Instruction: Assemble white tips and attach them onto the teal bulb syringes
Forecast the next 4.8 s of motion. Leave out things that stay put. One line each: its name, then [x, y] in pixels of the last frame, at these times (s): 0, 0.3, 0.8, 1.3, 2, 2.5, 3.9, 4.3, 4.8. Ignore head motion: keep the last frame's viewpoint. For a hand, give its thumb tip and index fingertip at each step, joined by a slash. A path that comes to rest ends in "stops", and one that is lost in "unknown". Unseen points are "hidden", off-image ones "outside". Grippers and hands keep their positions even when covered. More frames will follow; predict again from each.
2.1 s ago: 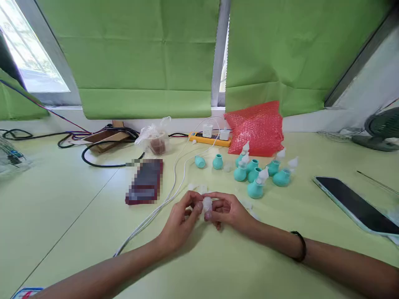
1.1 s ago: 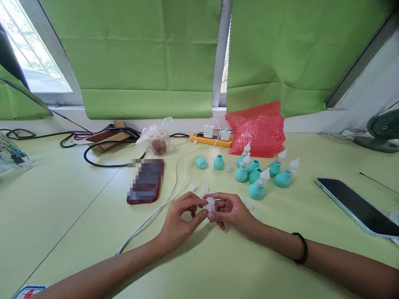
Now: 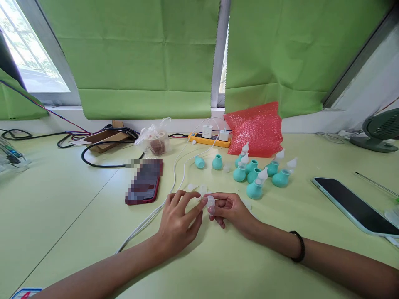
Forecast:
teal bulb: [199, 162] [199, 162] [199, 162] [199, 162] [199, 162] [199, 162] [210, 187] [221, 194] [223, 206]
clear plastic connector: [211, 203] [211, 203] [212, 204] [212, 205] [210, 212] [207, 208] [193, 194] [198, 198] [203, 207]
left hand: [198, 210]/[210, 200] [198, 211]/[211, 201] [202, 219]/[218, 205] [205, 223]/[217, 220] [212, 216]/[216, 220] [212, 215]/[210, 213] [194, 197]/[196, 192] [198, 201]/[201, 195] [206, 211]/[208, 211]
right hand: [208, 209]/[201, 198] [209, 207]/[202, 196] [209, 210]/[202, 198] [208, 213]/[203, 199] [204, 230]/[208, 209] [212, 226]/[206, 197] [215, 197]/[210, 181] [224, 204]/[223, 197] [226, 211]/[215, 201]

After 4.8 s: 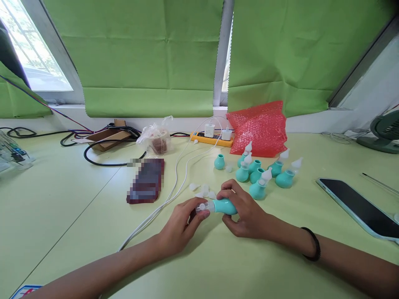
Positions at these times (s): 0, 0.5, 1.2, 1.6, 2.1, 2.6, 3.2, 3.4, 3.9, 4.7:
teal bulb: [226, 207] [227, 216] [230, 229] [217, 220] [194, 219] [190, 212] [194, 222] [197, 226] [197, 227] [216, 168]
clear plastic connector: [205, 208] [209, 217] [219, 237] [200, 214] [203, 205] [203, 202] [207, 216] [209, 219] [208, 219] [218, 160]
white pointed tip: [211, 195] [211, 195] [211, 195] [213, 195] [215, 195] [221, 200] [216, 210] [217, 215] [216, 214] [219, 153]
left hand: [208, 211]/[210, 211] [211, 222]/[215, 215] [215, 240]/[222, 227] [208, 221]/[206, 214] [207, 214]/[208, 209] [206, 210]/[206, 199] [210, 222]/[212, 213] [211, 224]/[213, 215] [209, 223]/[213, 214] [201, 217]/[208, 195]
right hand: [229, 212]/[217, 201] [225, 215]/[219, 215] [230, 254]/[224, 244] [216, 223]/[210, 200] [217, 203]/[210, 204] [223, 206]/[219, 198] [223, 215]/[214, 211] [223, 218]/[213, 216] [220, 219]/[211, 215] [219, 152]/[222, 160]

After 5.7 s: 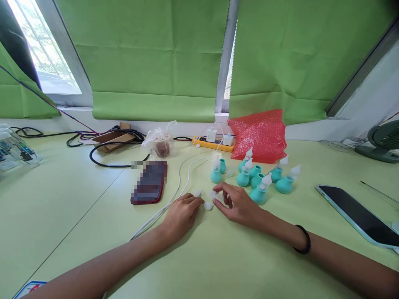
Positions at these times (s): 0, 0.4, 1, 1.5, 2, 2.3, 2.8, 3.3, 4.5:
clear plastic connector: [213, 196] [214, 219] [211, 218] [212, 216] [214, 215] stops
left hand: [196, 206]/[206, 205] [199, 203]/[204, 203] [210, 211]/[209, 204] [210, 211]/[209, 206] [211, 212]/[212, 211] [212, 214]/[215, 216] [209, 213]/[213, 213] [211, 214]/[215, 211] [209, 216]/[216, 214]
right hand: [215, 201]/[213, 193] [215, 227]/[207, 220] [213, 224]/[207, 213] [213, 222]/[208, 213] [213, 222]/[208, 213] [213, 222]/[208, 213] [214, 221]/[209, 210] [214, 221]/[212, 211] [215, 221]/[211, 213]

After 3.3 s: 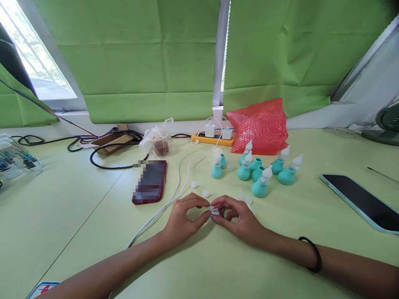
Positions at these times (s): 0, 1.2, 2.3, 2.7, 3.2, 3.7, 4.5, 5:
teal bulb: [223, 162] [223, 162] [223, 162] [223, 162] [223, 162] [223, 162] [222, 161] [225, 129]
clear plastic connector: [214, 211] [214, 213] [213, 214] [211, 214] [212, 214] [209, 207] [204, 203] [207, 205]
left hand: [210, 211]/[213, 207] [207, 213]/[214, 211] [213, 210]/[218, 206] [212, 206]/[217, 206] [213, 209]/[216, 207] [211, 207]/[214, 201] [210, 207]/[213, 196] [209, 203]/[214, 193]
right hand: [213, 218]/[211, 208] [213, 218]/[210, 209] [216, 220]/[215, 214] [215, 219]/[215, 214] [214, 220]/[214, 211] [219, 215]/[215, 200] [226, 160]/[221, 157] [228, 133]/[236, 133]

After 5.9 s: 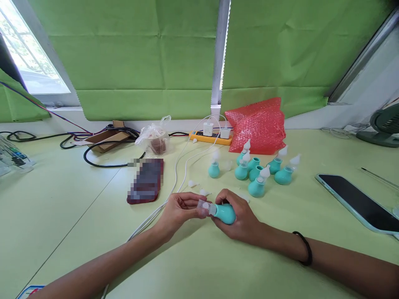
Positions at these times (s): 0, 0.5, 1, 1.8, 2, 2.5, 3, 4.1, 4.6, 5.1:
teal bulb: [225, 213] [226, 215] [227, 222] [222, 228] [208, 221] [209, 235] [205, 228] [197, 225] stops
clear plastic connector: [208, 208] [209, 212] [209, 221] [207, 204] [203, 198] [213, 209] [222, 221] [211, 217] [210, 221] [209, 217]
left hand: [210, 213]/[208, 199] [213, 218]/[211, 211] [217, 230]/[218, 224] [211, 216]/[213, 216] [206, 205]/[208, 201] [203, 216]/[214, 217] [215, 236]/[215, 214] [213, 226]/[212, 226] [212, 230]/[215, 223] [210, 224]/[211, 221]
right hand: [217, 216]/[220, 209] [223, 214]/[216, 213] [223, 244]/[221, 239] [215, 233]/[206, 224] [212, 227]/[202, 212] [222, 209]/[216, 209] [221, 234]/[217, 224] [224, 226]/[221, 220] [222, 228]/[216, 223] [216, 220]/[210, 217]

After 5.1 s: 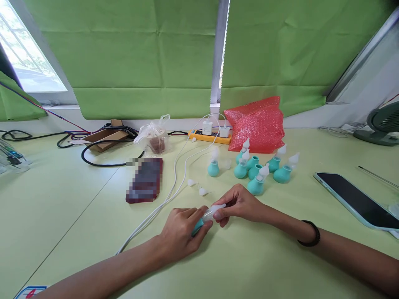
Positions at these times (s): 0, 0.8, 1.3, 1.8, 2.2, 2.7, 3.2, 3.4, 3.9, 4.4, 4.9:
teal bulb: [198, 226] [226, 177] stops
clear plastic connector: [208, 215] [228, 167] stops
white pointed tip: [217, 209] [230, 161] stops
clear plastic connector: [240, 197] [240, 197] [240, 197] [240, 197] [234, 200] [227, 203] [230, 200] [246, 190] [238, 196] [235, 212] [238, 211]
white pointed tip: [203, 192] [203, 192] [203, 192] [204, 199] [206, 205] [217, 207] [224, 224] stops
left hand: [210, 222]/[210, 219] [200, 205]/[205, 184] [194, 199]/[205, 195] [198, 203]/[209, 191] [204, 207]/[210, 203] [214, 208]/[215, 199] [217, 188]/[216, 182] [212, 187]/[211, 180] [204, 191]/[203, 184] [210, 197]/[210, 189] [224, 202]/[223, 193]
right hand: [216, 218]/[209, 216] [226, 163]/[240, 167] unknown

